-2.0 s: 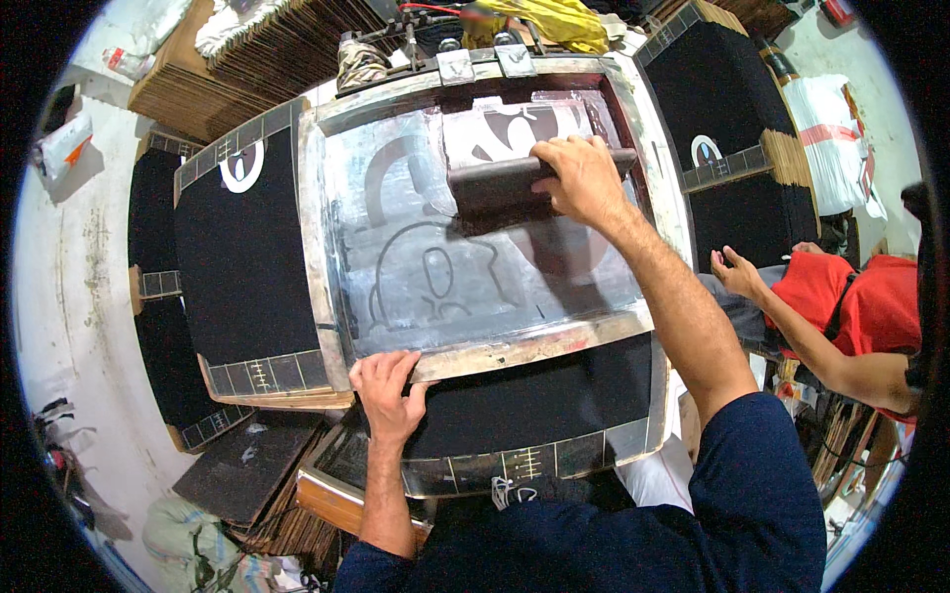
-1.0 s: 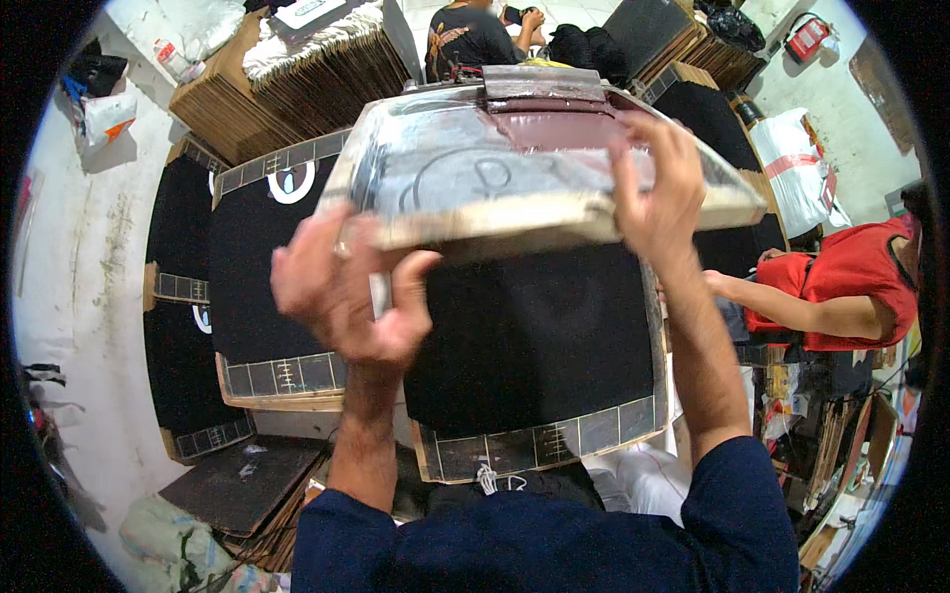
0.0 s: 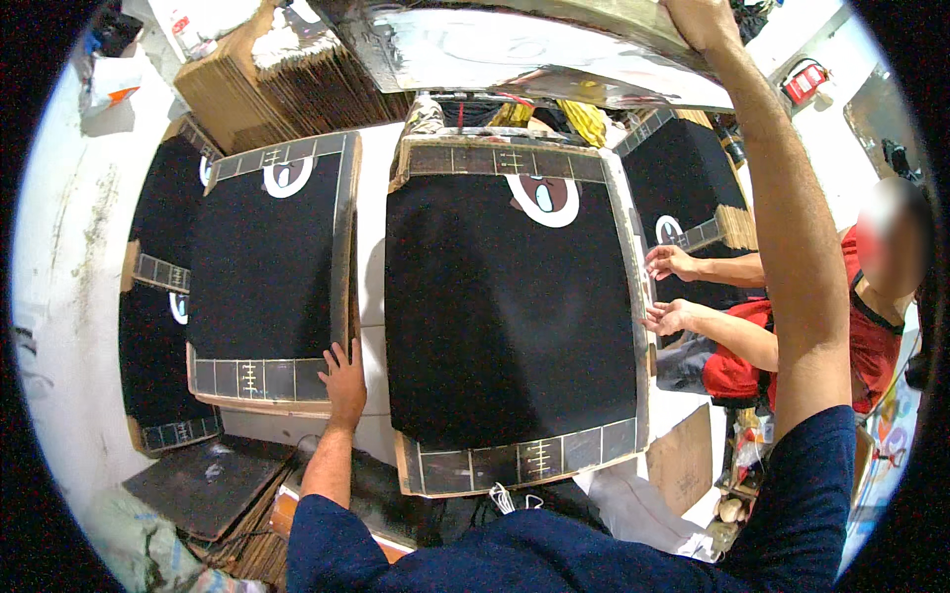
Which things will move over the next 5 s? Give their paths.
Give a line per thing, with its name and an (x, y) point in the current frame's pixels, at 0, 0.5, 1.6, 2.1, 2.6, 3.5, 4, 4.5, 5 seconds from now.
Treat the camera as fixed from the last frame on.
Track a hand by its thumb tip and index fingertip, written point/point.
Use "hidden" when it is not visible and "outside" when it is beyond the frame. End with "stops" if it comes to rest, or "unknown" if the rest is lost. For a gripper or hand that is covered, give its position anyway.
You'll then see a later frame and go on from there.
wooden screen printing frame: (534, 44) (533, 69) (539, 49) (539, 62) (514, 49) (549, 193) (510, 250) stops
ink-stained squeegee: (600, 131) (600, 131) (600, 131) (600, 131) (600, 131) (600, 131) (600, 131) (595, 121) (595, 153)
board with black printed fabric: (272, 270) (276, 286) (407, 344) (498, 322) (513, 321) (551, 350) stops
left hand: (353, 378)/(352, 340) (354, 383)/(359, 340) (298, 435)/(307, 448) (391, 385)/(359, 383) (412, 391)/(381, 391) (355, 301)/(397, 260) (474, 369)/(452, 345) (441, 377)/(446, 354) (442, 374)/(448, 353)
right hand: outside outside/(637, 4) outside outside outside (612, 194)/(615, 187) (543, 191)/(551, 150) (538, 167)/(542, 149) (559, 214)/(551, 201)

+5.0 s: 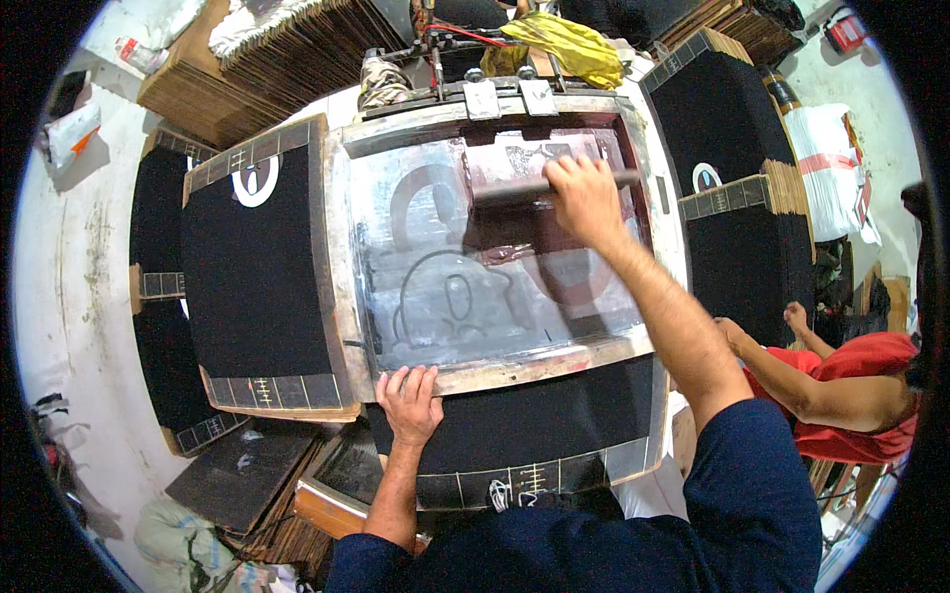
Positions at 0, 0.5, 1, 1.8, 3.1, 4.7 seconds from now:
wooden screen printing frame: (497, 245) (497, 249) (500, 245) (495, 248) outside outside
ink-stained squeegee: (552, 190) (542, 215) (569, 241) (531, 123) hidden hidden
board with black printed fabric: (260, 270) (260, 270) (260, 270) (260, 270) (260, 270) (414, 356)
left hand: (429, 389)/(433, 369) (430, 391)/(432, 370) (434, 393)/(429, 369) (433, 398)/(432, 374) (372, 382)/(344, 361) (330, 468)/(330, 474)
right hand: (562, 191)/(550, 175) (561, 211)/(554, 199) (557, 210)/(553, 192) (530, 116)/(526, 81) unknown

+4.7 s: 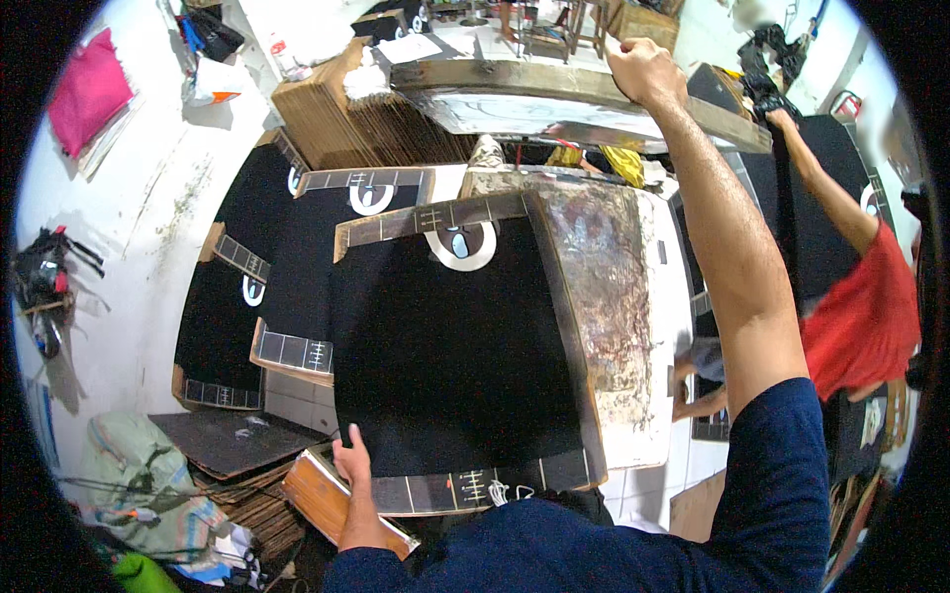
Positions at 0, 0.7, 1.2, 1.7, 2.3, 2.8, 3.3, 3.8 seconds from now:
wooden screen printing frame: (572, 101) (573, 103) (568, 89) (561, 219) (545, 264) stops
ink-stained squeegee: hidden hidden hidden (587, 150) (574, 188) (585, 202) (583, 192) (588, 258)
board with black printed fabric: (460, 353) (547, 334) (547, 319) (549, 358) stops
left hand: (354, 423)/(347, 437) (451, 396)/(419, 387) (451, 386)/(415, 380) (416, 273)/(448, 275) (491, 364)/(485, 334) stops
right hand: (608, 46)/(624, 49) (613, 35)/(625, 46) (609, 9)/(623, 28) (589, 252)/(592, 246) (580, 199)/(582, 163) (586, 204)/(583, 194) (584, 198)/(582, 185) (590, 268)/(587, 256)

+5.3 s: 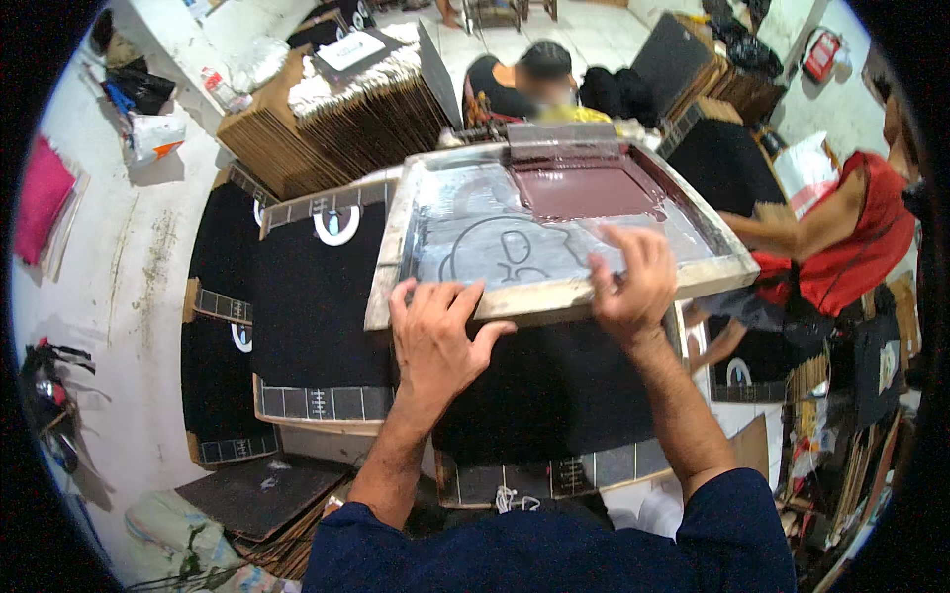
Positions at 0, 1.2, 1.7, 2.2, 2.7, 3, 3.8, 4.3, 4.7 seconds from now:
wooden screen printing frame: (542, 230) (517, 49) (521, 53) (512, 40) (510, 52) (506, 50) (489, 71) (528, 115) (537, 245)
board with black printed fabric: (319, 304) (324, 304) (341, 300) (453, 344) (483, 334) (545, 326) (546, 327) (563, 332) (563, 332)
left hand: (505, 334)/(479, 287) (404, 407)/(394, 371) (478, 382)/(481, 344) (431, 448)/(401, 439) (369, 424)/(370, 446) (451, 426)/(425, 426) (450, 423)/(416, 418) (456, 350)/(416, 330) (438, 351)/(448, 353)
right hand: (595, 253)/(611, 228) outside outside outside outside outside outside (562, 43)/(581, 50) (572, 242)/(576, 207)

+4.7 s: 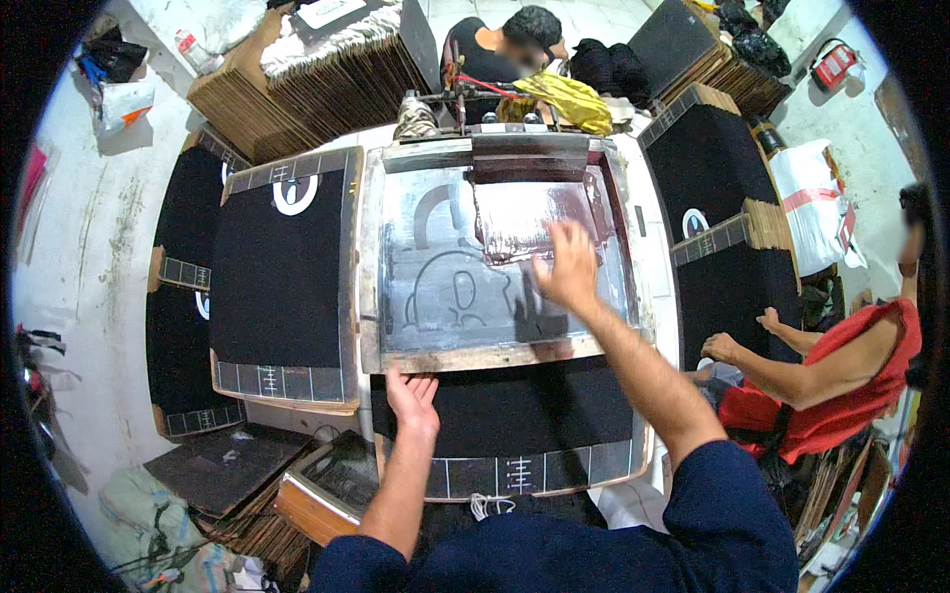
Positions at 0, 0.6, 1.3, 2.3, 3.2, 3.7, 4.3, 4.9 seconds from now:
wooden screen printing frame: (502, 252) (496, 260) (495, 263) (500, 254) (483, 238) (492, 66) (519, 41) (495, 31)
ink-stained squeegee: (530, 156) (525, 151) (533, 158) (547, 219) (520, 129) hidden hidden hidden
left hand: (391, 358)/(402, 355) (439, 386)/(438, 361) (436, 383)/(436, 360) (438, 377)/(436, 354) (441, 360)/(433, 325) unknown
right hand: (538, 256)/(547, 221) (535, 159)/(538, 142) (538, 164)/(538, 150) (550, 231)/(548, 209) (547, 297)/(566, 270) outside outside outside

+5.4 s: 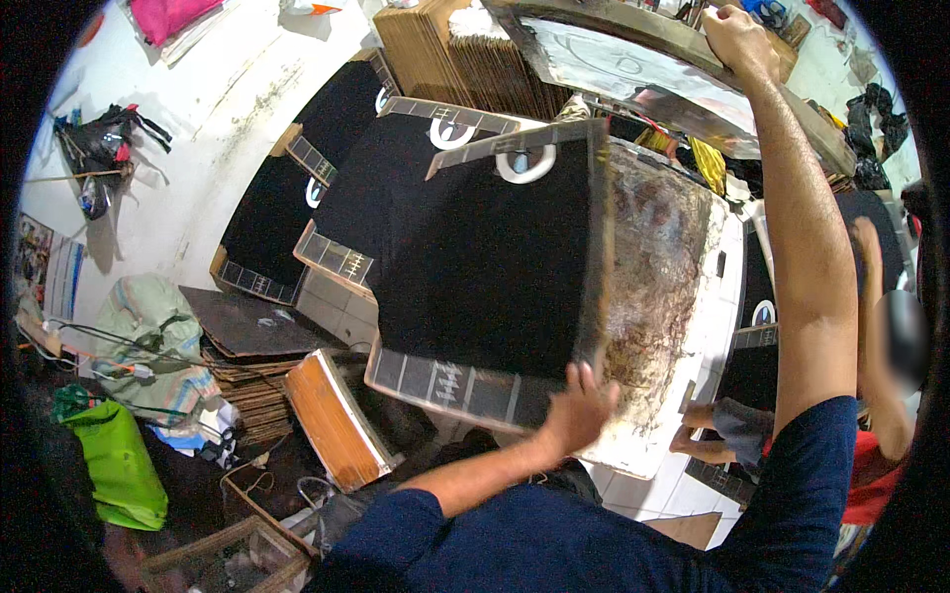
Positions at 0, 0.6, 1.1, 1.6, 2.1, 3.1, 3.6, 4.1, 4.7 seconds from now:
wooden screen printing frame: (653, 82) (652, 75) (647, 78) (652, 74) (664, 70) (600, 247) stops
ink-stained squeegee: hidden hidden hidden hidden hidden (645, 184) (654, 221) (656, 206) (657, 192)
board with black printed fabric: (490, 274) (509, 300) (576, 299) (584, 300) (591, 294) (571, 347) stops
left hand: (590, 409)/(610, 380) (373, 344)/(368, 363) (461, 344)/(438, 320) (462, 353)/(433, 333) (471, 347)/(435, 324) (516, 323)/(524, 292) (512, 323)/(523, 294) stops
right hand: (709, 12)/(721, 22) (721, 22)/(733, 35) (722, 24)/(728, 35) (720, 4)/(740, 19) (716, 12)/(729, 29) (650, 192)/(657, 162) (654, 226)/(655, 212) (657, 211)/(658, 194) (662, 194)/(659, 180)

